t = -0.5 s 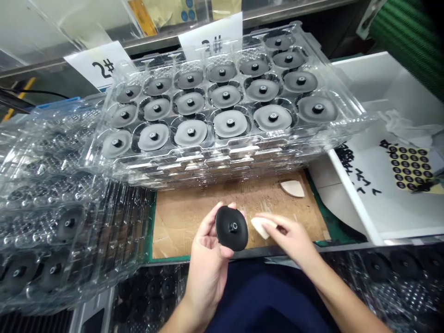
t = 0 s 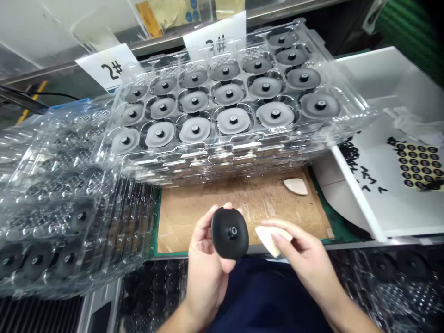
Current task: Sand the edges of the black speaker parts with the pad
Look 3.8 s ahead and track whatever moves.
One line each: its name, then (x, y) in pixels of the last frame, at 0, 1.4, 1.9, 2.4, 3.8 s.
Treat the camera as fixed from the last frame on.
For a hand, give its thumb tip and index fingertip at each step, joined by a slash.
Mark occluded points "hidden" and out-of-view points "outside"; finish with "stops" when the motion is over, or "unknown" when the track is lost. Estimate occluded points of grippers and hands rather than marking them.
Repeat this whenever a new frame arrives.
black oval speaker part: (230, 233) (226, 233) (240, 240) (239, 256) (224, 243)
white wedge-shaped sanding pad: (272, 239) (234, 257) (251, 221) hidden (221, 216)
left hand: (242, 251)/(212, 212) (236, 240)/(227, 210) (237, 252)/(236, 214) (241, 252)/(249, 233) (211, 259)/(223, 219)
right hand: (270, 234)/(259, 229) (234, 250)/(216, 252) (264, 233)/(246, 227) (239, 234)/(218, 238) (235, 215)/(216, 221)

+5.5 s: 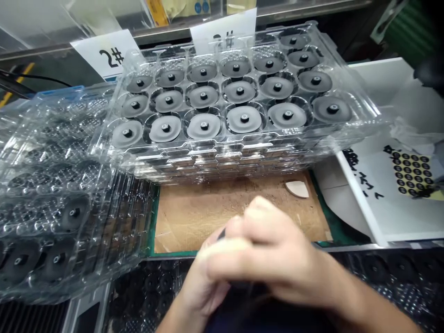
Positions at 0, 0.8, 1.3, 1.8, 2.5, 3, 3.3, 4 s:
black oval speaker part: (225, 242) (216, 233) (232, 250) (238, 273) (227, 243) (236, 233) (259, 238) (271, 1)
white wedge-shaped sanding pad: hidden (213, 257) (257, 247) (248, 224) (242, 209) stops
left hand: (227, 243)/(233, 213) (216, 240)/(218, 213) (223, 264)/(228, 221) (238, 270)/(248, 244) (235, 266)/(192, 201) (246, 259)/(202, 197) (258, 260)/(245, 205) outside/(257, 7)
right hand: (232, 243)/(212, 252) (217, 254)/(199, 251) (262, 245)/(243, 241) (242, 269)/(219, 286) (260, 211)/(255, 198) (257, 241)/(259, 221) (272, 242)/(280, 231) (420, 75)/(401, 76)

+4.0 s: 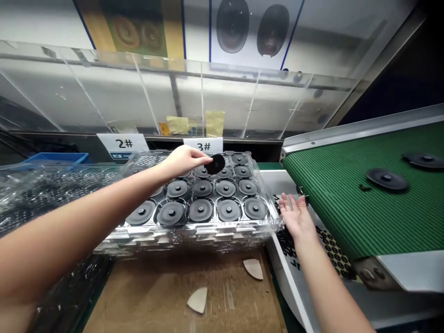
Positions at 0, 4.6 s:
black oval speaker part: (215, 164) (224, 161)
left hand: (214, 159)/(211, 162) (120, 331)/(142, 301)

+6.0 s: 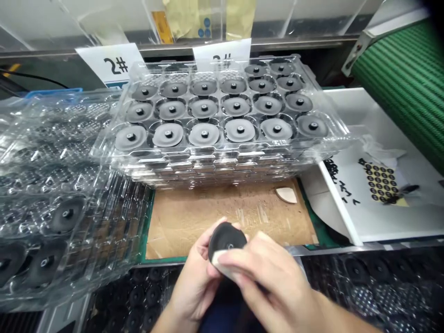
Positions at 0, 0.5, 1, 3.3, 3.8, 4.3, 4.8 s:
white wedge-shaped sanding pad: (225, 265) (282, 225) (253, 241) (274, 215) (320, 222) (284, 227) (243, 220)
black oval speaker part: (228, 246) (265, 264) hidden (260, 254) (271, 250) (254, 248) (238, 247)
left hand: (228, 259)/(229, 221) (256, 270)/(260, 234) unknown
right hand: (242, 259)/(223, 250) (271, 242)/(246, 244) (265, 246)/(240, 244) (270, 212)/(259, 209) (302, 232)/(292, 219) (271, 229)/(248, 230) (252, 228)/(232, 226)

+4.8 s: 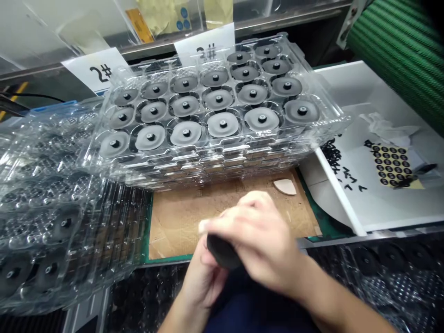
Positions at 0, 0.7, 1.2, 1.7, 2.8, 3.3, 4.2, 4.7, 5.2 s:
white wedge-shaped sanding pad: (205, 227) (180, 237) (212, 260) (206, 244) (225, 248) (248, 249) (252, 224) (219, 233) (201, 232)
black oval speaker part: (225, 248) (200, 226) (207, 241) (227, 254) (230, 230) (225, 247) (226, 252) (228, 257) (220, 252)
left hand: (215, 247)/(229, 215) (192, 234)/(199, 212) (198, 251)/(206, 219) (209, 256)/(227, 220) (224, 241)/(226, 212) (220, 260)/(222, 220) (212, 263)/(229, 221) (222, 260)/(234, 228) (205, 264)/(219, 218)
right hand: (228, 230)/(211, 229) (196, 235)/(180, 232) (216, 259)/(199, 269) (234, 237)/(210, 251) (240, 247)/(222, 238) (251, 250)/(232, 245) (258, 219)/(246, 214) (222, 247)/(209, 252) (220, 232)/(203, 234)

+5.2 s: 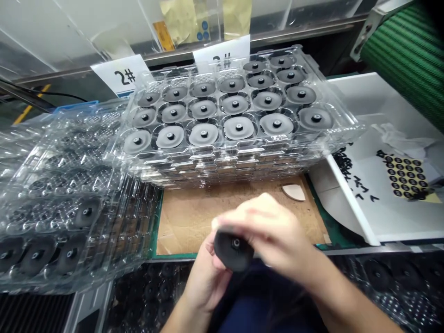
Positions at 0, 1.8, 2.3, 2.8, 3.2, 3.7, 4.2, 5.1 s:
white wedge-shaped sanding pad: (219, 225) (258, 231) (246, 227) (228, 222) (244, 226) (169, 233) (169, 245) (230, 237)
black oval speaker part: (234, 247) (233, 247) (224, 243) (215, 239) (210, 237) (183, 247) (195, 253) hidden
right hand: (237, 225)/(220, 227) (262, 226)/(251, 220) (235, 241)/(216, 245) (241, 222)/(222, 226) (242, 225)/(237, 221) (179, 244)/(167, 238) (186, 240)/(174, 251) (261, 237)/(234, 236)

